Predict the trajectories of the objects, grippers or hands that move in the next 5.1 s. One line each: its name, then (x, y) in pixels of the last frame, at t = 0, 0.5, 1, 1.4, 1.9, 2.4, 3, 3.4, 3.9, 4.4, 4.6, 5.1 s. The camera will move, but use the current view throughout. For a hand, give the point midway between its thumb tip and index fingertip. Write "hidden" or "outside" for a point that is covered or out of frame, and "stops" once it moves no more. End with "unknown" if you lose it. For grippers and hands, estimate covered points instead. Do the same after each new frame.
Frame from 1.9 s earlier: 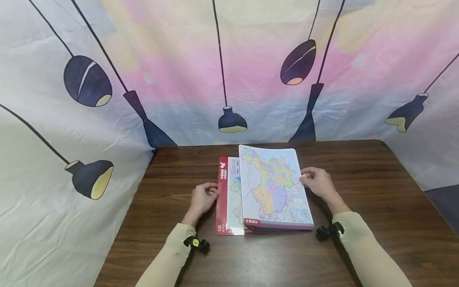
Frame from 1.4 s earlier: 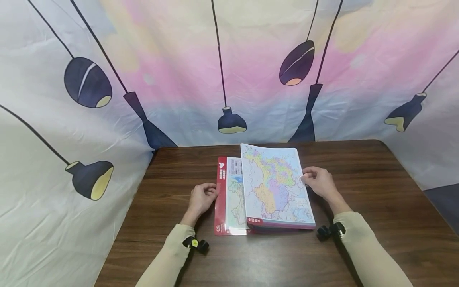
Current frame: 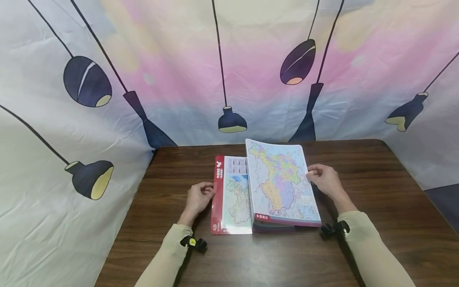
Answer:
right hand: (304, 173) (304, 173) (306, 172) (308, 172) (308, 171) (310, 171) (311, 170) (311, 170) (313, 169) (315, 168) stops

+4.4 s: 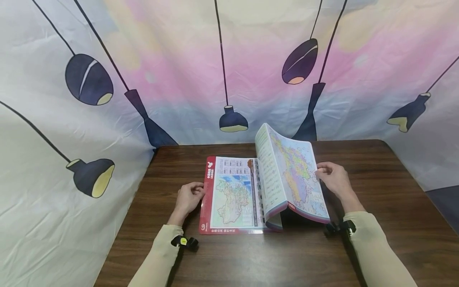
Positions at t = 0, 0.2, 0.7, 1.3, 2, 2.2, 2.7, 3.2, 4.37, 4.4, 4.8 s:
laminated folding map: (267, 184) (268, 184) (269, 184) (271, 184) (273, 183) (274, 183) (277, 183) (278, 182) stops
right hand: (313, 170) (314, 169) (316, 169) (318, 168) (321, 168) (322, 167) (325, 167) (327, 167) stops

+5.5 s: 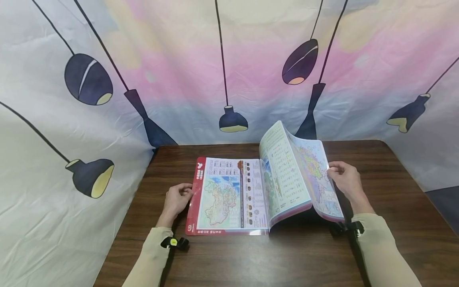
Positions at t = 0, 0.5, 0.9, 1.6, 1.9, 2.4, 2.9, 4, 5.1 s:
right hand: (326, 168) (327, 168) (329, 168) (331, 167) (332, 167) (334, 166) (336, 167) (339, 165) (345, 164)

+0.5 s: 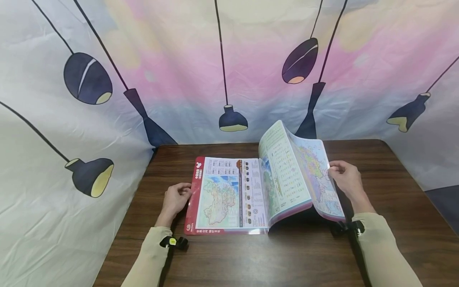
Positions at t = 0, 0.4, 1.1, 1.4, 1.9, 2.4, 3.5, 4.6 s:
right hand: (326, 167) (329, 167) (331, 167) (332, 167) (333, 166) (335, 166) (338, 164) (344, 164)

